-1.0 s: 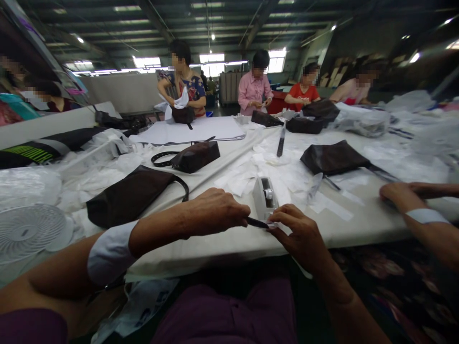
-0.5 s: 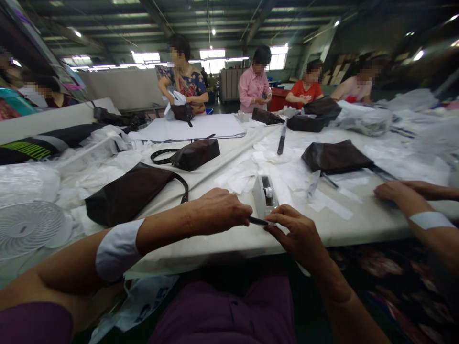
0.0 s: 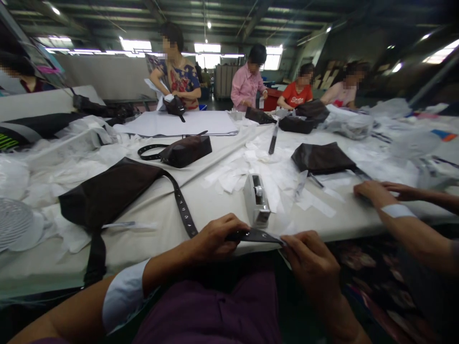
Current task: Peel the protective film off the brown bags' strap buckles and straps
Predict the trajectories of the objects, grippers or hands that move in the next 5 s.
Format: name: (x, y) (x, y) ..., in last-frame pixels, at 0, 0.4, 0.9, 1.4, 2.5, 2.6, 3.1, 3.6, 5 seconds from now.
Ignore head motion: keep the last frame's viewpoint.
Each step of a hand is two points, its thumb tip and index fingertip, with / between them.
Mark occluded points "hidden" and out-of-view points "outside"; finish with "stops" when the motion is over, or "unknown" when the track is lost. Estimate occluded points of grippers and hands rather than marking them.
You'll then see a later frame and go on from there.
clear plastic strap sleeve: (287, 254) (256, 234) (262, 268) (269, 250) (260, 253) (256, 253) (259, 241) (233, 257) (221, 235)
left hand: (235, 240)/(250, 231) (251, 243)/(259, 227) (243, 281)/(257, 253) (233, 241)/(232, 238) (213, 227)/(211, 224) (217, 229)/(216, 226) (192, 211)/(190, 209) (183, 209)/(180, 208) (184, 193)/(184, 193)
right hand: (285, 240)/(280, 236) (262, 243)/(259, 226) (261, 263)/(267, 268) (270, 246)/(271, 250) (236, 228)/(244, 239) (230, 226)/(237, 235) (226, 226)/(231, 234) (213, 211)/(213, 199) (208, 204)/(212, 200)

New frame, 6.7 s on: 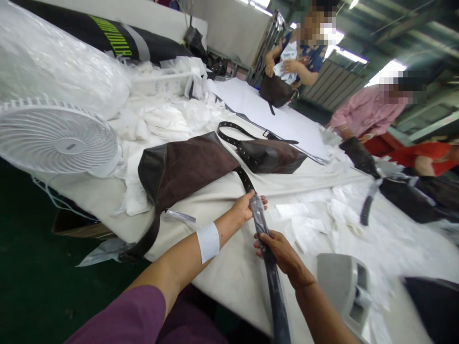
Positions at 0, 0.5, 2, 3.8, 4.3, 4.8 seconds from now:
brown bag with black eyelet strap: (188, 167) (188, 169) (192, 159) (260, 159) (338, 193) (411, 225)
clear plastic strap sleeve: (273, 277) (280, 257) (272, 257) (231, 231) (324, 231) (381, 231)
left hand: (253, 190)/(258, 194) (245, 178)/(243, 178) unknown
right hand: (259, 234)/(258, 239) (266, 230)/(264, 234) (273, 343)/(263, 341) (319, 209)/(317, 198) unknown

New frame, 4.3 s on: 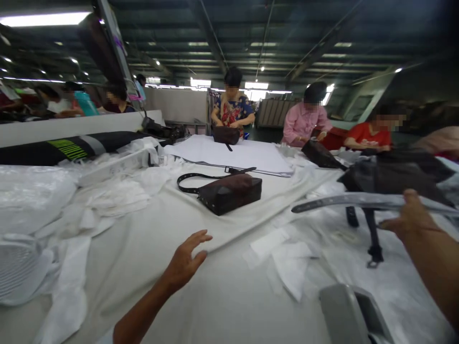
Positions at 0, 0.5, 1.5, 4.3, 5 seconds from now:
brown bag with black eyelet strap: (304, 204) (391, 207) stops
clear plastic strap sleeve: (298, 260) (365, 229) stops
brown bag with black eyelet strap: (230, 193) (236, 196) (248, 203) (189, 235) (188, 237)

